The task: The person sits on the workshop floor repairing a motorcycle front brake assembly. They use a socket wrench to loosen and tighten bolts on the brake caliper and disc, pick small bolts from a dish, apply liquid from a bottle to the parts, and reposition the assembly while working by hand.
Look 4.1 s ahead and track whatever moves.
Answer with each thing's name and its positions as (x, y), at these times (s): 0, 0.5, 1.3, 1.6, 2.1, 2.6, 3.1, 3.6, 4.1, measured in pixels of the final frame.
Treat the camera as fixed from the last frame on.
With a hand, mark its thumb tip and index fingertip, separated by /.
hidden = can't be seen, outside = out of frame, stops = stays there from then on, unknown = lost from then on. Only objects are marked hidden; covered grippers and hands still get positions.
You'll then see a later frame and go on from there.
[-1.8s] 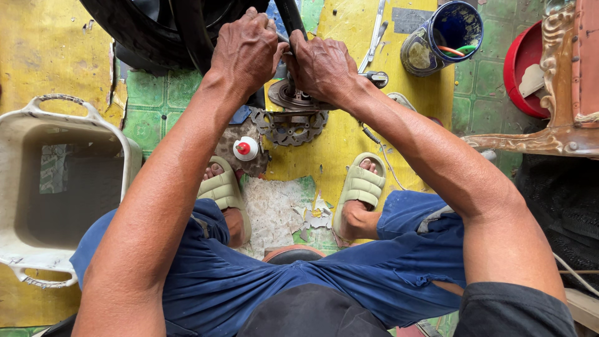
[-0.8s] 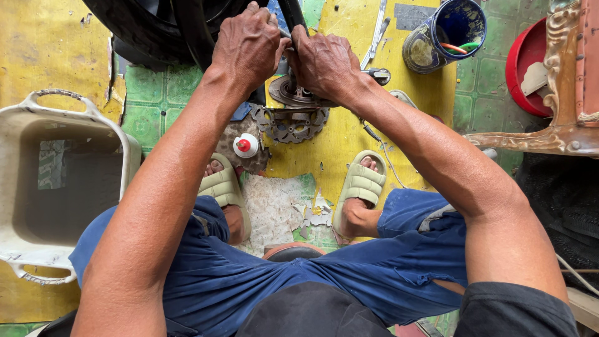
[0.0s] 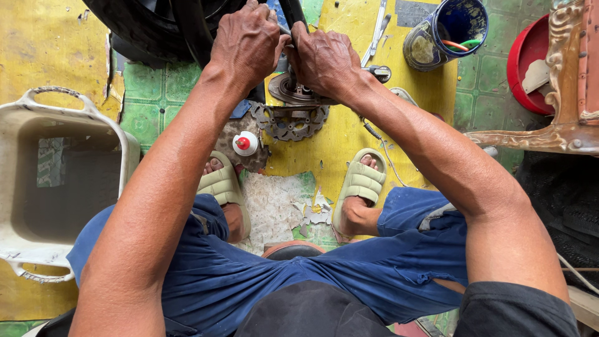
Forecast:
metal socket wrench bar: (285, 31) (284, 31) (285, 30) (284, 30) (285, 30) (284, 30) (296, 40) (296, 41) (290, 36)
right hand: (286, 50)/(304, 41) (285, 50)/(303, 41) (285, 49)/(303, 40) (285, 49)/(303, 40) (285, 49)/(303, 41) (286, 50)/(303, 41) (268, 127)/(243, 104) (259, 154)/(239, 140) (285, 50)/(299, 6)

